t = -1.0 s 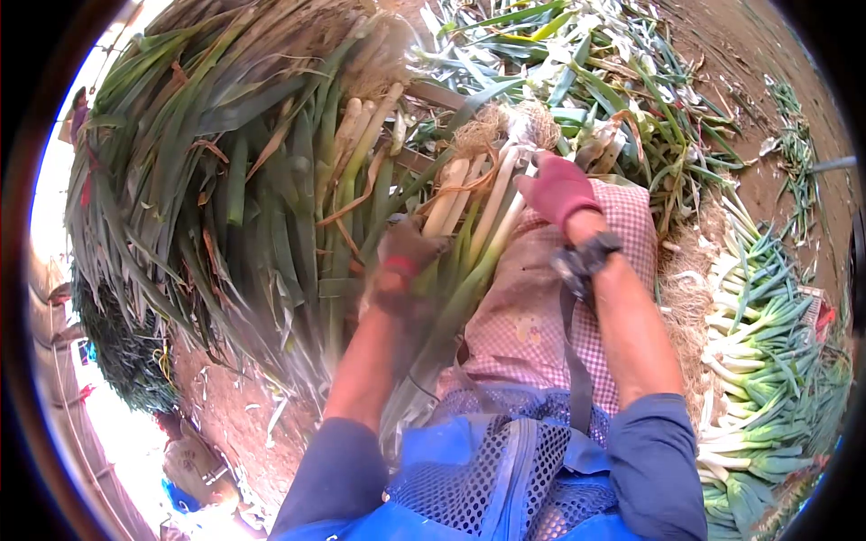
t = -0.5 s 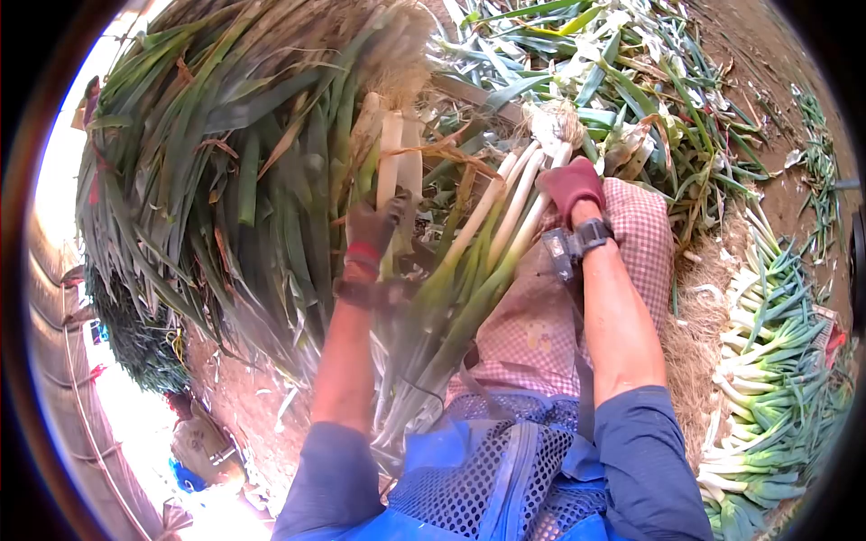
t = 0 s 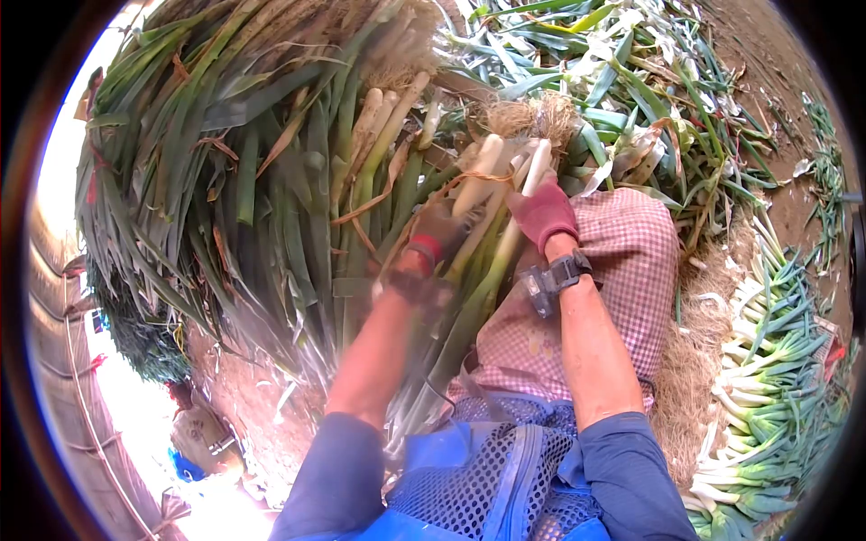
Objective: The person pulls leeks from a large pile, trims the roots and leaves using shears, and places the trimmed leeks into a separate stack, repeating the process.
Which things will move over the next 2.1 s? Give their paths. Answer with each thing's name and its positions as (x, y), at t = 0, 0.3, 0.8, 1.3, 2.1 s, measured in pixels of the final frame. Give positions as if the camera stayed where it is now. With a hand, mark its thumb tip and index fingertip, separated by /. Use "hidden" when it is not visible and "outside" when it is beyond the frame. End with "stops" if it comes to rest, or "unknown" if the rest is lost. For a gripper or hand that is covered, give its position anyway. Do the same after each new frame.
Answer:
bunch of white-stalked leeks: (503, 246) (503, 245) (511, 254) (468, 263) (433, 270)
few leeks with dry brown skins: (447, 230) (457, 243) (396, 244) (413, 255) (412, 270)
left hand: (482, 202)/(466, 202) (486, 212)/(476, 212) (401, 202)/(411, 212) (426, 220)/(434, 192) (434, 287)/(434, 245)
right hand: (514, 187)/(544, 180) (519, 180)/(510, 187) (512, 216)/(500, 203) (456, 217)/(441, 211) (445, 236)/(413, 229)

